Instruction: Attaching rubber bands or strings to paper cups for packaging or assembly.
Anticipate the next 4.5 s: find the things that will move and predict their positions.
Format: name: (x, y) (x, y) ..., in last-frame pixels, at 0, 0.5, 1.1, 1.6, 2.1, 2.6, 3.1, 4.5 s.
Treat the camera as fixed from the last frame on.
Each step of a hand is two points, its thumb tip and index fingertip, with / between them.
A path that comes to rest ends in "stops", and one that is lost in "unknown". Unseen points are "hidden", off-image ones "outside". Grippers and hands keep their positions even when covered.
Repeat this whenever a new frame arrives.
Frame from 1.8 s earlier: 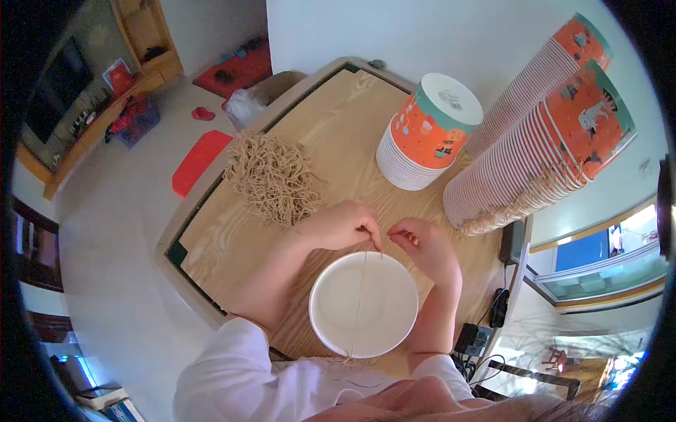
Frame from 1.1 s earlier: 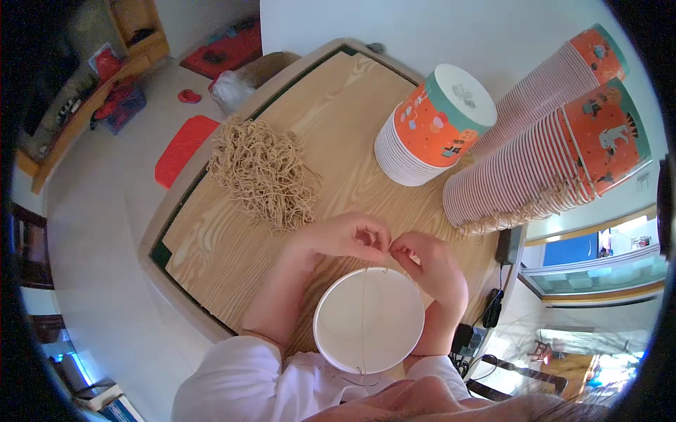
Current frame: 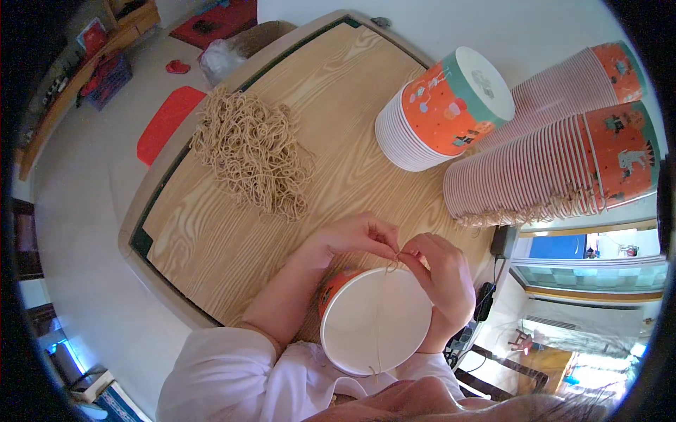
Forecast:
piece of tan twine: (381, 301) (381, 301) (383, 299) (381, 311) (394, 303) (393, 297) (387, 302) (401, 301)
left hand: (391, 259)/(395, 259) (391, 255)/(393, 252) (388, 236)/(387, 236) (389, 229)/(391, 229) (381, 270)/(387, 267) (391, 250)/(393, 248) (392, 258)/(391, 258) (397, 256)/(399, 257)
right hand: (403, 258)/(410, 253) (404, 255)/(405, 241) (410, 258)/(408, 248) (387, 281)/(384, 268) (405, 258)/(407, 249) (413, 256)/(415, 247) (409, 255)/(414, 243) (412, 262)/(410, 247)

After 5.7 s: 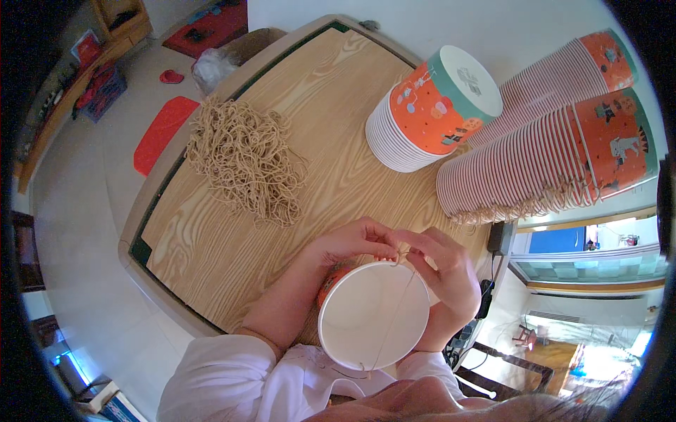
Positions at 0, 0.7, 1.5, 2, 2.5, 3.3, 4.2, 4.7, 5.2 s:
orange and green paper cup: (373, 314) (373, 313) (376, 317) (376, 317) (376, 315) (377, 319) (304, 350) (301, 394) (299, 387)
piece of tan twine: (399, 301) (402, 301) (401, 303) (401, 304) (401, 303) (395, 309) (362, 327) (325, 387) (322, 385)
left hand: (393, 257)/(397, 259) (388, 259)/(384, 261) (392, 260)/(394, 262) (397, 253)/(398, 255) (396, 258)/(397, 256) (374, 272)/(373, 260) (283, 371)/(276, 384) (301, 389)/(302, 399) (301, 381)/(305, 389)
right hand: (413, 257)/(403, 237) (415, 254)/(415, 247) (410, 253)/(409, 247) (407, 254)/(409, 244) (408, 253)/(407, 245) (412, 264)/(411, 255) (370, 334)/(369, 329) (336, 382)/(332, 377) (332, 384)/(327, 379)

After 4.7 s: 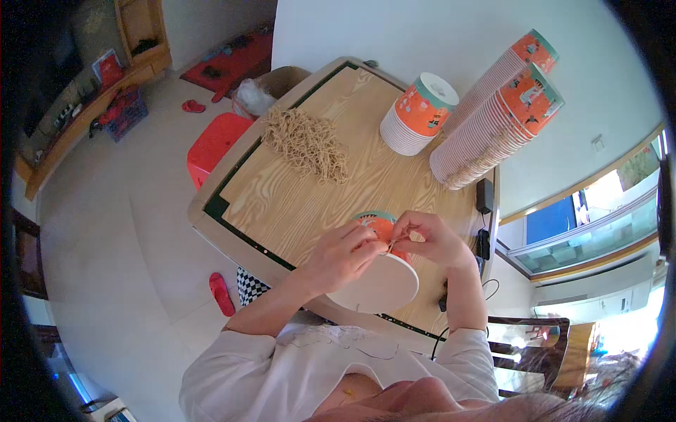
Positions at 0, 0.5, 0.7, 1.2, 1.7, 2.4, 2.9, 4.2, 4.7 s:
orange and green paper cup: (375, 261) (371, 261) (370, 264) (371, 257) (370, 255) (358, 262) (357, 261) (506, 140) (544, 88)
piece of tan twine: (392, 246) (388, 251) (387, 250) (384, 249) (382, 245) (359, 264) (357, 259) hidden hidden
left hand: (375, 255)/(380, 249) (371, 259)/(380, 247) (370, 261)/(383, 250) (367, 261)/(373, 254) (360, 249)/(370, 239) (336, 267)/(345, 253) (342, 262)/(342, 252) (346, 231)/(348, 217) (352, 233)/(353, 230)
right hand: (397, 247)/(395, 239) (394, 252)/(390, 247) (391, 247)/(387, 241) (394, 246)/(391, 215) (393, 246)/(397, 217) (367, 268)/(369, 260) (365, 267)/(368, 252) (559, 186)/(563, 174) (576, 95)/(579, 93)

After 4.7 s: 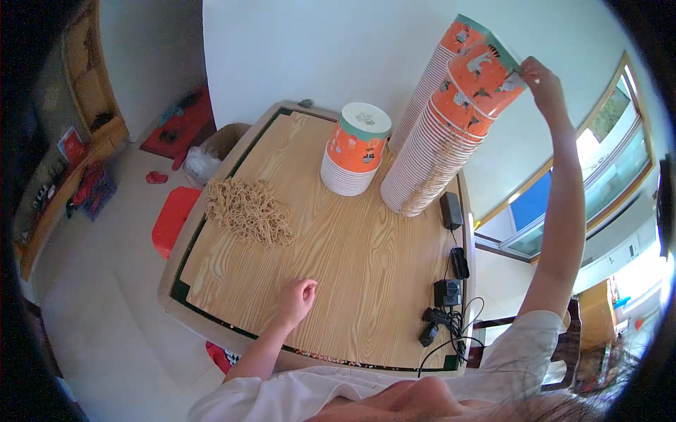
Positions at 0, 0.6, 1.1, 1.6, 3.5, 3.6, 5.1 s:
orange and green paper cup: (486, 76) (471, 93) (475, 98) stops
orange and green paper cup: (358, 138) (358, 138) (358, 138) (357, 136) (320, 244) stops
left hand: (314, 289)/(313, 286) (317, 287)/(317, 284) (336, 229)/(338, 219) (355, 197)/(357, 183) (285, 196)/(284, 196) (287, 195)/(286, 195) (328, 216)/(329, 203)
right hand: (522, 71)/(525, 68) (502, 80)/(500, 74) (424, 117)/(421, 99) (370, 134)/(369, 128) (388, 303)/(393, 289) (390, 303)/(392, 289) (353, 232)/(351, 219)

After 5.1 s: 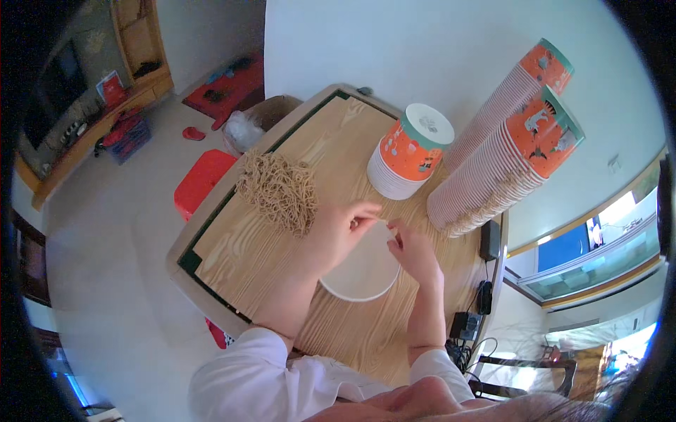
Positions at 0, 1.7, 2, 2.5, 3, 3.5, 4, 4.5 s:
orange and green paper cup: (361, 261) (367, 249) (370, 249) (370, 249) (371, 249) (386, 246) (386, 259) (374, 294)
piece of tan twine: (383, 220) (393, 231) (395, 232) (395, 231) (396, 231) (416, 241) (399, 232) (381, 245)
left hand: (373, 224)/(377, 210) (383, 234)/(383, 228) (383, 234)/(384, 228) (385, 233)/(386, 227) (386, 234)/(387, 229) (393, 234)/(396, 229) (384, 236)/(384, 230) (362, 278)/(366, 252)
right hand: (391, 244)/(392, 229) (401, 241)/(402, 232) (402, 241)/(404, 229) (402, 241)/(404, 229) (403, 241)/(404, 229) (413, 236)/(412, 228) (409, 227)/(409, 225) (389, 236)/(388, 237)

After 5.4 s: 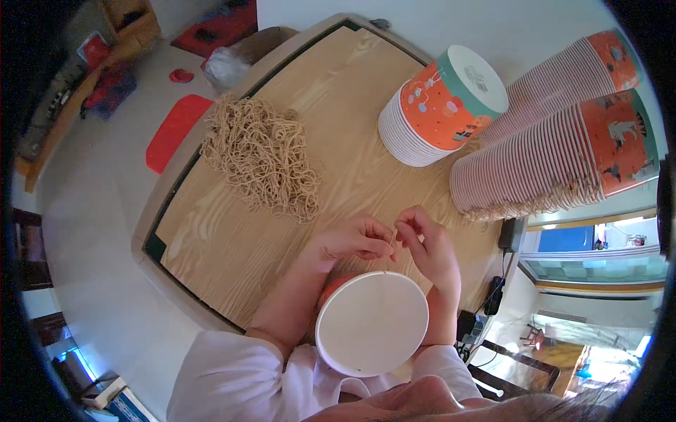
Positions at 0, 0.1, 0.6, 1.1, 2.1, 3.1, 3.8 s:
orange and green paper cup: (372, 323) (374, 323) (378, 316) (377, 313) (379, 309) stops
left hand: (391, 252)/(391, 260) (394, 249)/(395, 258) (395, 249)/(395, 256) (397, 246)/(397, 251) (395, 239)/(395, 244) stops
right hand: (403, 227)/(401, 224) (404, 226)/(400, 219) (414, 243)/(412, 233) (414, 244)/(409, 234) (429, 230)/(428, 224) (413, 240)/(416, 230) (415, 230)/(419, 216)

